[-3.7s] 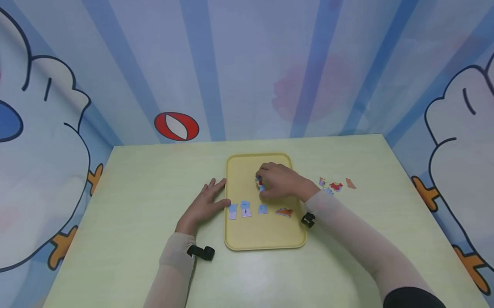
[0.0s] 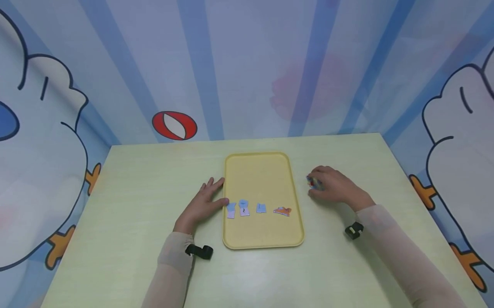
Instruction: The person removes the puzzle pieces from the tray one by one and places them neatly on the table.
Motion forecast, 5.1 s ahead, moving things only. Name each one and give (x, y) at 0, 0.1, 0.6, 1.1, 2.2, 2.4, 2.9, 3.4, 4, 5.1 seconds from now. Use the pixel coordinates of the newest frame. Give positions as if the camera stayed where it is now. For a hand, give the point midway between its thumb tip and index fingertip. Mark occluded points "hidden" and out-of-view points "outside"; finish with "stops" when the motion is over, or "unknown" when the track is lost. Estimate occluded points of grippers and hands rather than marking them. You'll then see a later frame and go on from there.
orange and pink puzzle piece: (283, 211) (283, 211) (283, 211) (283, 211) (280, 211) (280, 211) (282, 209) (290, 208) (305, 208) (337, 205)
right hand: (303, 182) (301, 182) (288, 187) (281, 197) (281, 207) (281, 207) (283, 205) (290, 204) (305, 204) (333, 203)

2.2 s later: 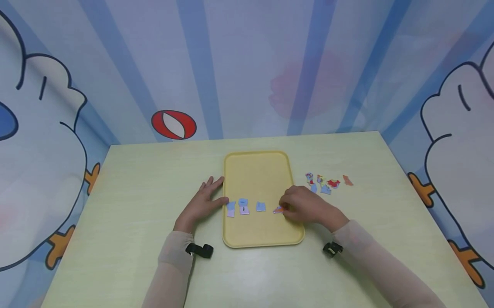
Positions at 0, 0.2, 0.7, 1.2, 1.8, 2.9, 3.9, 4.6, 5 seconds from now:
orange and pink puzzle piece: (279, 210) (279, 210) (282, 208) (290, 206) (305, 207) (336, 203) (352, 201) stops
right hand: (280, 206) (280, 206) (283, 203) (290, 202) (304, 202) (332, 202) (346, 200) (345, 199) (340, 194)

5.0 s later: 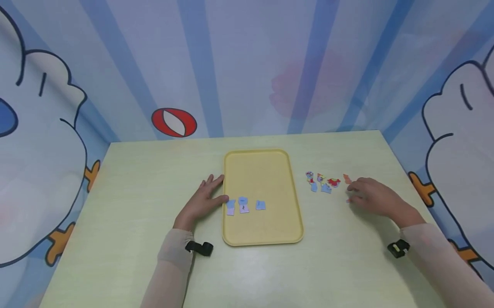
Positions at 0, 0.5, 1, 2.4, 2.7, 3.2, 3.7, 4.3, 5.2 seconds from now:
small blue square puzzle piece: (261, 205) (261, 205) (261, 205) (260, 206) (259, 205) (258, 206) (260, 204) (274, 202) (297, 195)
right hand: (340, 193) (318, 191) (297, 192) (258, 199) (257, 201) (258, 202) (260, 201) (272, 200) (291, 194)

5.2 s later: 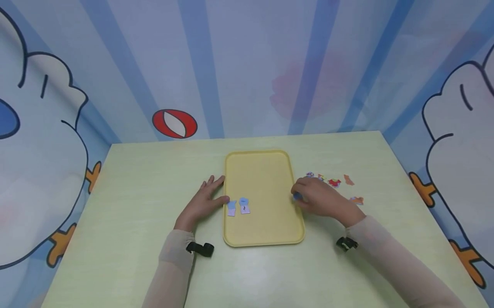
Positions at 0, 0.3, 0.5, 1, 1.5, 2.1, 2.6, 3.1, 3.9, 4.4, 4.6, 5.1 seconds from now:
small blue square puzzle piece: (297, 196) (304, 196) (312, 195) (327, 195) (338, 197) (341, 197) (340, 198) hidden hidden (341, 199) stops
right hand: (291, 194) (298, 194) (305, 194) (318, 193) (328, 194) (331, 194) (331, 195) (327, 190) (296, 190) (276, 192) (270, 192) (259, 187)

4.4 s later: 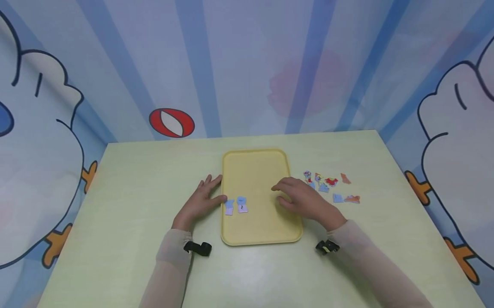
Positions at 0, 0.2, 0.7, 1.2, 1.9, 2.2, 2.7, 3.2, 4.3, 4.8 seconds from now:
blue and lilac puzzle piece with dark mark: (242, 204) (242, 204) (242, 204) (242, 204) (242, 204) (241, 204) (241, 205) (242, 202) (259, 198) (264, 198)
right hand: (273, 191) (268, 191) (257, 187) (247, 188) (240, 196) (238, 200) (238, 200) (239, 198) (257, 195) (260, 195)

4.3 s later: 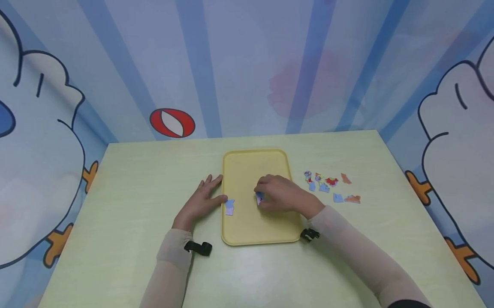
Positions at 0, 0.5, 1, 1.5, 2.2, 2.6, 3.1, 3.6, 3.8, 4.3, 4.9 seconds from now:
blue and lilac puzzle piece with dark mark: (259, 198) (264, 198) (274, 197) (286, 198) (304, 199) (314, 199) (320, 200) (324, 202) stops
right hand: (258, 195) (261, 195) (270, 194) (282, 194) (298, 196) (307, 196) (313, 199) (317, 201) (316, 200) (299, 191) (275, 188)

